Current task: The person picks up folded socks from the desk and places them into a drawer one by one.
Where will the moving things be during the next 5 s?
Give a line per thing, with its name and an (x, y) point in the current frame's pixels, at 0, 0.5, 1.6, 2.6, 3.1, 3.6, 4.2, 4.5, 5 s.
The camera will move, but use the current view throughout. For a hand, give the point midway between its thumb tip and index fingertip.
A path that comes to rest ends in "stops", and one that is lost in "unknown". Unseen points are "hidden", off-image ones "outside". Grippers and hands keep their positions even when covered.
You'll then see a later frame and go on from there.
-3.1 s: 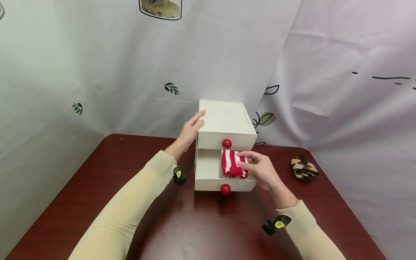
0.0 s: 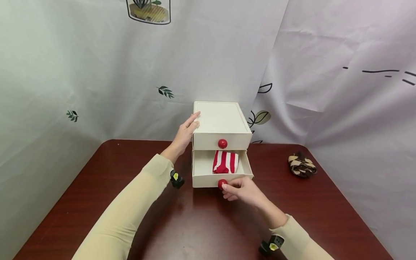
white drawer with red knob: (223, 179) (221, 169) (220, 157) stops
white drawer with red knob: hidden hidden (216, 170) (217, 170) (218, 177) (219, 188) (220, 197) stops
right hand: (219, 192) (218, 177) (217, 166) (212, 176) (213, 186) (213, 198) (216, 208) (223, 207) (246, 191)

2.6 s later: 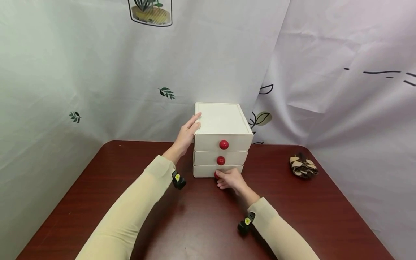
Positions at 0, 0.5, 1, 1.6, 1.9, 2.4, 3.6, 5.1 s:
white drawer with red knob: (218, 171) (219, 177) (220, 189) (221, 198) stops
right hand: (213, 177) (214, 186) (214, 199) (217, 209) (224, 208) (247, 192) (295, 158) (303, 165)

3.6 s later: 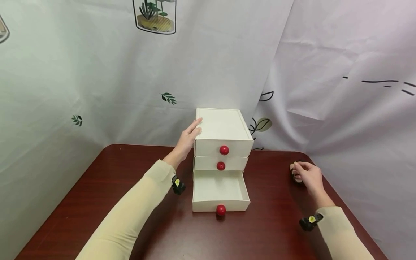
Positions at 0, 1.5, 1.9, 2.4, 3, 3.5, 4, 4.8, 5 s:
brown argyle folded socks: (297, 172) (297, 172) (292, 171) (289, 171) (279, 167) (269, 174) (253, 181) (222, 180) (218, 179)
right hand: (295, 164) (304, 172) (300, 171) (298, 168) (288, 165) (276, 171) (259, 177) (226, 177) (222, 177)

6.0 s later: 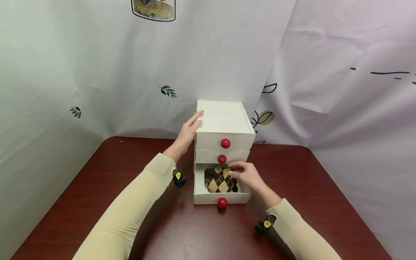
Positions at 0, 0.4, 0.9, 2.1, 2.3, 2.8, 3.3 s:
white drawer with red knob: (222, 196) (222, 196) (222, 196) (221, 188) (220, 181) (220, 172) (220, 169)
right hand: (226, 172) (232, 181) (226, 209) (215, 197) (215, 189) (214, 178) (215, 175)

